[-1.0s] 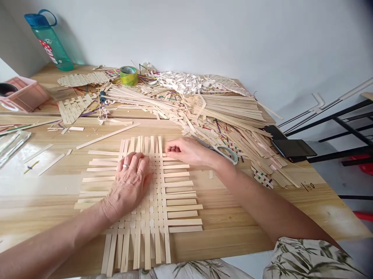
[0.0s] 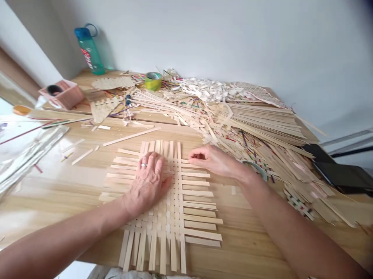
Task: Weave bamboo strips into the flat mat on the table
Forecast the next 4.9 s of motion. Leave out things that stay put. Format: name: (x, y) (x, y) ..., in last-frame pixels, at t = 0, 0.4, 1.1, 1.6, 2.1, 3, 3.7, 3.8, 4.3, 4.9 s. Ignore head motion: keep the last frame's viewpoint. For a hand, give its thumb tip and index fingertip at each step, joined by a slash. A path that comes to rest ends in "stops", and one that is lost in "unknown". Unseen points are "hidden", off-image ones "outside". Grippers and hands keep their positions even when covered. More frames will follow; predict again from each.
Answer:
left hand: (165, 175)/(166, 160) (161, 172)/(160, 160) (154, 166)/(145, 155) (154, 165)/(146, 158) (153, 165)/(145, 159) (152, 163)/(151, 161) (152, 164)/(150, 162) (152, 164)/(150, 162) (148, 168)/(152, 163) (147, 168)/(151, 168)
right hand: (188, 160)/(193, 166) (183, 159)/(185, 162) (154, 175)/(158, 156) (152, 175)/(158, 157) (150, 176)/(158, 159) (151, 176)/(158, 160) (149, 178)/(158, 161) (150, 178)/(158, 161) (161, 156)/(158, 155) (154, 150)/(158, 155)

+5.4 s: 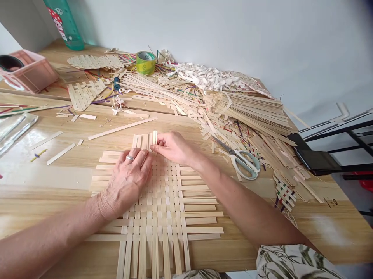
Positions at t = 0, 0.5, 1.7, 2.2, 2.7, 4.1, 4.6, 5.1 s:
left hand: (146, 164)/(152, 158) (145, 164)/(151, 161) (145, 164)/(154, 158) (145, 164)/(153, 156) (145, 164)/(156, 154) (133, 154)/(134, 155) (126, 150)/(123, 156) (127, 154)/(123, 159)
right hand: (152, 147)/(160, 152) (151, 146)/(158, 152) (151, 144)/(160, 151) (163, 130)/(162, 134) (177, 143)/(176, 147) (153, 170)/(144, 160) (147, 175)/(137, 161) (131, 178)/(134, 147)

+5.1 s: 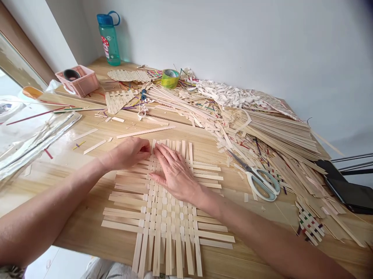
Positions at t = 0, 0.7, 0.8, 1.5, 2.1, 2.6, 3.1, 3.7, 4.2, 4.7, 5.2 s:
woven bamboo mat: (169, 198) (169, 198) (168, 198) (171, 198) (171, 197) (168, 194) (195, 184) (193, 179) (193, 178) (191, 178) (191, 181)
left hand: (148, 154)/(144, 158) (144, 154)/(140, 158) (143, 153)/(139, 157) (142, 155)/(153, 151) (144, 157)/(152, 151) (144, 153)/(145, 151) (151, 192)/(145, 202) (161, 145)/(163, 146) (170, 145)/(163, 151) (165, 149)/(159, 152) (161, 150)/(156, 155)
right hand: (149, 175)/(153, 148) (149, 175)/(152, 151) (149, 175)/(152, 152) (150, 167)/(148, 152) (152, 167)/(152, 153) (171, 189)/(171, 171) (186, 179)/(181, 164) (169, 169)/(174, 152) (169, 170)/(175, 149) (168, 171)/(173, 150) (167, 172)/(172, 153)

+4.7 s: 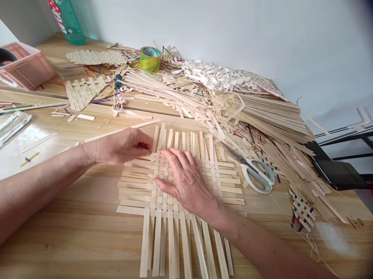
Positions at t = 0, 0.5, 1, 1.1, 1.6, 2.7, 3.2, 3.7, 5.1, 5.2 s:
left hand: (148, 152)/(140, 158) (143, 153)/(138, 160) (140, 155)/(139, 162) (139, 156)/(138, 163) (145, 159)/(144, 164) (144, 158)/(152, 157) (144, 161)/(151, 164) (143, 162)/(150, 163) (163, 169)/(166, 168) (163, 169)/(167, 168)
right hand: (153, 179)/(158, 151) (152, 181)/(157, 155) (153, 180)/(157, 162) (153, 181)/(157, 161) (151, 179)/(158, 161) (153, 178)/(162, 161) (150, 180)/(160, 160) (148, 180)/(160, 164) (181, 179)/(188, 165) (181, 179)/(188, 164)

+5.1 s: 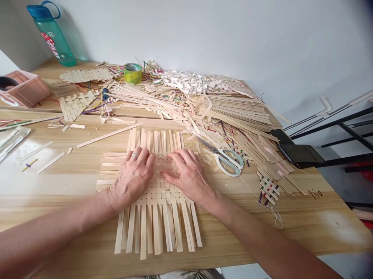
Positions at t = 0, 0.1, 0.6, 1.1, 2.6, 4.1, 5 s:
woven bamboo mat: (156, 180) (157, 179) (155, 178) (155, 178) (151, 219) (154, 194) (153, 195)
white-handled scissors: (220, 154) (220, 154) (220, 154) (220, 154) (147, 162) (131, 136) (132, 137)
left hand: (146, 164)/(150, 163) (147, 164)/(150, 163) (150, 163)/(157, 160) (149, 163)/(154, 159) (158, 165)/(167, 145) (148, 150)/(149, 151) (151, 152)/(151, 152)
right hand: (163, 172)/(167, 159) (163, 171)/(167, 158) (163, 169)/(164, 159) (196, 154)/(190, 153) (153, 164)/(150, 169) (158, 188)/(150, 181) (159, 187)/(151, 183)

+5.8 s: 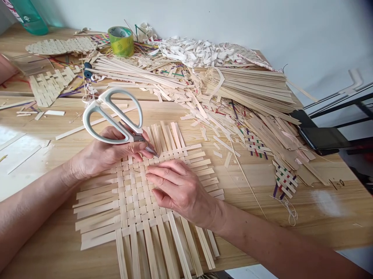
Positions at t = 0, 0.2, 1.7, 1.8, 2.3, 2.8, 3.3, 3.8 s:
white-handled scissors: (124, 126) (122, 127) (117, 121) (118, 122) (117, 123) (111, 119) (115, 122) (116, 125)
left hand: (150, 146)/(152, 147) (149, 147)/(151, 146) (143, 139)/(146, 140) (144, 140)/(146, 142) (143, 142)/(145, 143) (139, 137)/(141, 139) (137, 141)/(138, 143) (137, 144)/(140, 146)

